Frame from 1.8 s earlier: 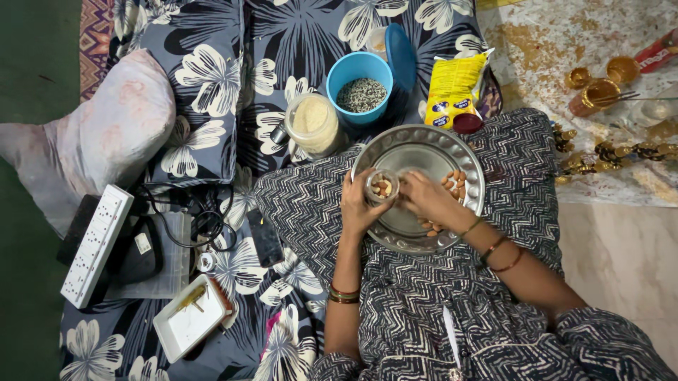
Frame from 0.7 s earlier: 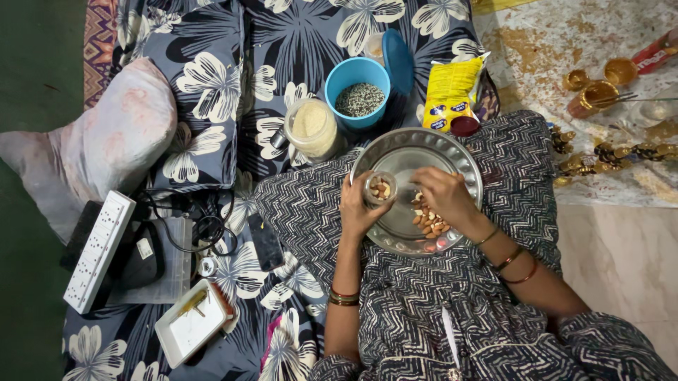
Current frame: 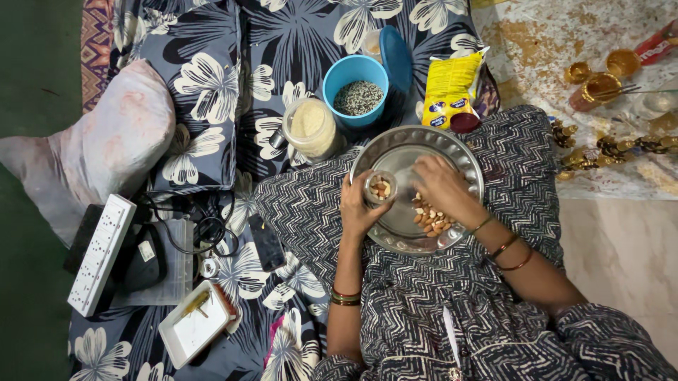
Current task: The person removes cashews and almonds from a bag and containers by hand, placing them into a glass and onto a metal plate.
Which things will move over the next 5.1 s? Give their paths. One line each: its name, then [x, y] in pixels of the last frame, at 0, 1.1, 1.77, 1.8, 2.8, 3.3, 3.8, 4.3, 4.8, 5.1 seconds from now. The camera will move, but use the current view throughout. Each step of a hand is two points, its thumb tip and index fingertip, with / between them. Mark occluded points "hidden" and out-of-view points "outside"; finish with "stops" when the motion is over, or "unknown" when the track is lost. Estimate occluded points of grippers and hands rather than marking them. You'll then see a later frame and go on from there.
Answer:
black remote control: [278, 138] [278, 138] [278, 138] [278, 138] [276, 122] [275, 116] [255, 152] [270, 158] [275, 158] [277, 157]
pile of almonds and cashews: [431, 217] [435, 214] [449, 191] stops
left hand: [391, 201]/[370, 173] [391, 200]/[370, 172] [387, 202]/[371, 170] [387, 202]/[371, 170] [274, 129]/[266, 121] [284, 134]/[263, 130] [254, 148]/[256, 147] [273, 155]/[271, 155] [279, 153]/[275, 152] [281, 153]/[277, 152]
right hand: [409, 185]/[410, 171] [432, 180]/[433, 174] [393, 198]/[383, 187] [392, 198]/[382, 188] [386, 211]/[377, 198] [388, 209]/[381, 199] stops

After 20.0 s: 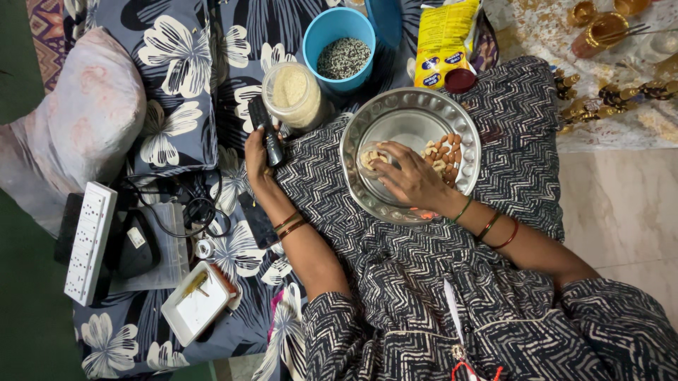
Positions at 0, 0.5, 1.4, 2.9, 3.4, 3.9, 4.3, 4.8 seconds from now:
small clear glass jar: [373, 160] [373, 160] [373, 160] [373, 160] [373, 160] [384, 159] [392, 156] [385, 167]
black remote control: hidden [265, 131] [265, 130] [255, 122] [269, 125] stops
pile of almonds and cashews: [444, 157] [444, 157] [444, 157] [450, 174] [447, 187] [453, 182] [460, 185] [475, 163]
right hand: [382, 181]/[374, 162] [382, 181]/[374, 162] [383, 181]/[375, 162] [426, 186]/[414, 171] [444, 156]/[439, 148] [454, 152]/[450, 146] [445, 150]/[440, 142] [412, 165]/[396, 157]

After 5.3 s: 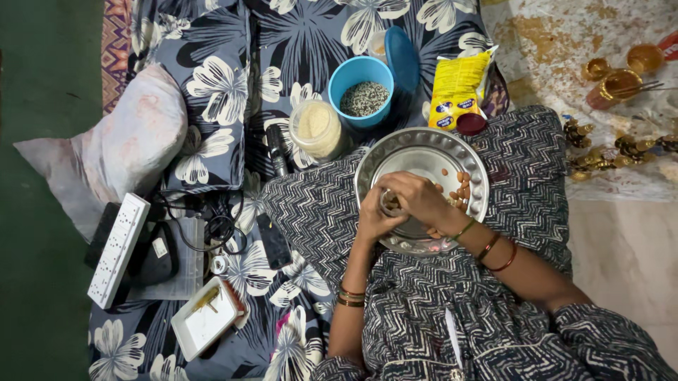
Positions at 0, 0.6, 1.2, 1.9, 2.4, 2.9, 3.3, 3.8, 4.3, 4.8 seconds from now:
small clear glass jar: [391, 201] [391, 200] [386, 197] [380, 195] [382, 197] [383, 198] [378, 199] [380, 191] stops
pile of almonds and cashews: [457, 198] [457, 198] [457, 198] [435, 211] [427, 205] [425, 185] [425, 185] [429, 210] [426, 216] [424, 217]
left hand: [406, 214]/[390, 184] [407, 208]/[386, 177] [404, 206]/[386, 177] [399, 199]/[372, 174] [397, 205]/[375, 177] [398, 204]/[377, 175] stops
right hand: [394, 191]/[381, 181] [409, 186]/[393, 180] [398, 186]/[388, 179] [440, 225]/[439, 193] [441, 185]/[439, 178] [389, 187]/[383, 173] [385, 191]/[378, 180] [425, 190]/[423, 171] [431, 196]/[427, 190] [414, 184]/[412, 178]

